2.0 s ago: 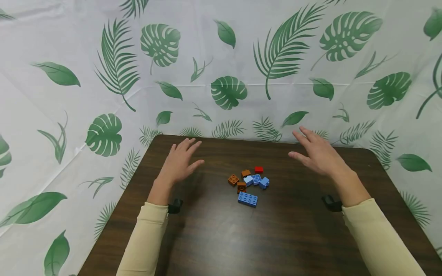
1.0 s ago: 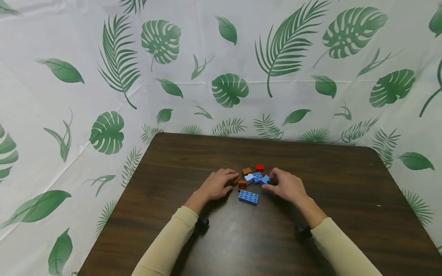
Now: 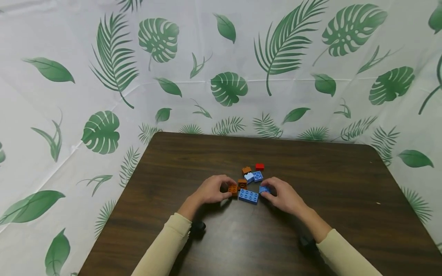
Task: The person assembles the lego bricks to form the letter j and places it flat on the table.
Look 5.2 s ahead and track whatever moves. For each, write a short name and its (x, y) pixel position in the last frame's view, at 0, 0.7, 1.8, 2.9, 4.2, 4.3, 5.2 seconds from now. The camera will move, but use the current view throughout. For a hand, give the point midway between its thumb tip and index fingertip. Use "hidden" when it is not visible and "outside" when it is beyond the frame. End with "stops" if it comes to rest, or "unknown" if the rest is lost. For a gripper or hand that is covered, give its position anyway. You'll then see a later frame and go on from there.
left hand: (236, 189) (237, 190) (239, 190) (243, 192) stops
right hand: (263, 189) (257, 197) (256, 196) unknown

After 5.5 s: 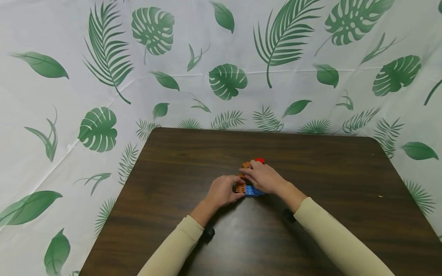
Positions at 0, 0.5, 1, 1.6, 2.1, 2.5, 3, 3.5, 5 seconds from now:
orange square lego brick: (242, 177) (243, 175) (250, 164) (259, 174) (260, 184) stops
right hand: (244, 175) (245, 176) (254, 167) (259, 174) (261, 184) stops

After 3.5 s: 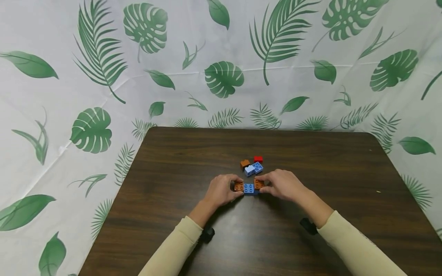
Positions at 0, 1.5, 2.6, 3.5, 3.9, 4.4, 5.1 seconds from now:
pale blue square lego brick: (249, 170) (249, 170) (248, 172) (250, 169) (256, 164) (264, 164) (261, 179)
right hand: (259, 185) (259, 186) (248, 171) (251, 166) (257, 162) (264, 164) (263, 179)

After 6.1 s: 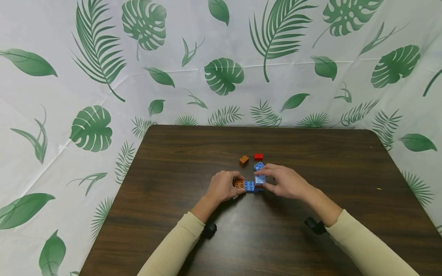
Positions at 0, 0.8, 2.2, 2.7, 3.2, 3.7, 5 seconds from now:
light blue square lego brick: (259, 166) (259, 166) (259, 166) (259, 166) (261, 170) (264, 172) (270, 162)
right hand: (260, 180) (260, 181) (261, 182) (263, 168) (261, 172) (264, 173) (271, 165)

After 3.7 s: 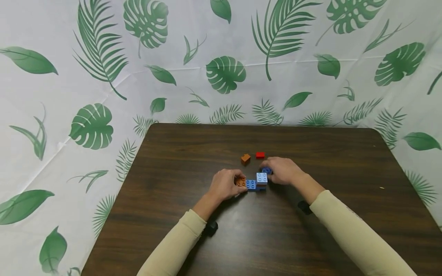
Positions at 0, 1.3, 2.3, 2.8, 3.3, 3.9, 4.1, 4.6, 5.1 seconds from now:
light blue square lego brick: (267, 171) (272, 160) (264, 175) stops
right hand: (266, 172) (273, 164) (264, 179) stops

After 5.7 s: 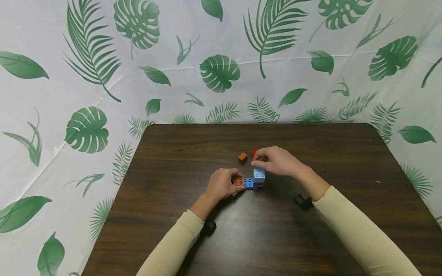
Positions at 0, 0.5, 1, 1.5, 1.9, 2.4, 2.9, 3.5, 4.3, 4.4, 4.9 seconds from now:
orange square lego brick: (242, 157) (242, 157) (245, 161) (253, 159) (272, 147) (267, 162) (261, 170) stops
right hand: (255, 165) (246, 158) (246, 163) (254, 160) (272, 147) (268, 164) (261, 171) stops

